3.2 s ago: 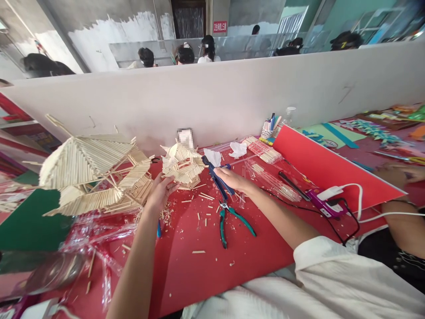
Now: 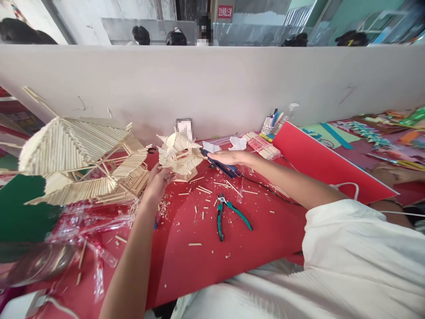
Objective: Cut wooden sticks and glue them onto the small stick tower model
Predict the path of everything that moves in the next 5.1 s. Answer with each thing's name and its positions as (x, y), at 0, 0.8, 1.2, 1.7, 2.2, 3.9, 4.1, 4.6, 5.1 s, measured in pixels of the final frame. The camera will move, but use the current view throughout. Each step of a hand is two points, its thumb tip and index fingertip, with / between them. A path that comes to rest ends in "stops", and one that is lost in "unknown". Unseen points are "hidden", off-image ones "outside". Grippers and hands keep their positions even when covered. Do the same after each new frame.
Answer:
dark blue-handled cutters: (222, 166) (231, 184) stops
teal-handled pliers: (226, 210) (222, 211) (219, 200) (217, 159) hidden (214, 158) stops
right hand: (206, 157)/(214, 167) (215, 219)/(226, 194) (225, 209)/(221, 198) (217, 156)/(215, 162) unknown

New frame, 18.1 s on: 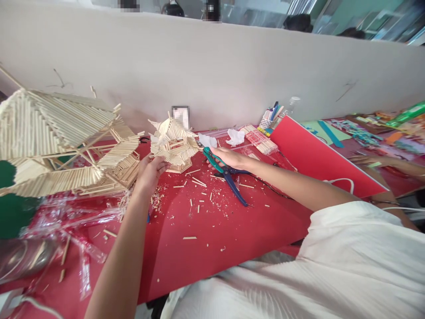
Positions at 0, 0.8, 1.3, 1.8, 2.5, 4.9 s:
small wooden stick tower model: (174, 144) (174, 146) (174, 145) (173, 145) (174, 145) (167, 150)
left hand: (166, 158)/(158, 159) (166, 158)/(159, 158) (166, 158)/(160, 157) (166, 158)/(160, 157) (166, 157)/(160, 158) (147, 153)/(144, 150)
right hand: (209, 148)/(206, 159) (210, 150)/(207, 159) (208, 148)/(206, 157) (209, 148)/(208, 159) (209, 149)/(206, 158) (210, 158)/(207, 153)

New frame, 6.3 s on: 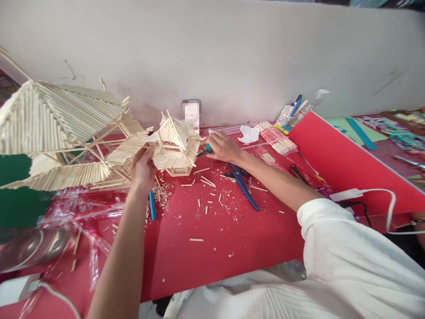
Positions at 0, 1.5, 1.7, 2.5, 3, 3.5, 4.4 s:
right hand: (206, 153)/(206, 146) (205, 152)/(206, 144) (205, 153)/(206, 144) (209, 149)/(204, 140) (211, 143)/(206, 138) (209, 149)/(207, 141) (211, 145)/(212, 142)

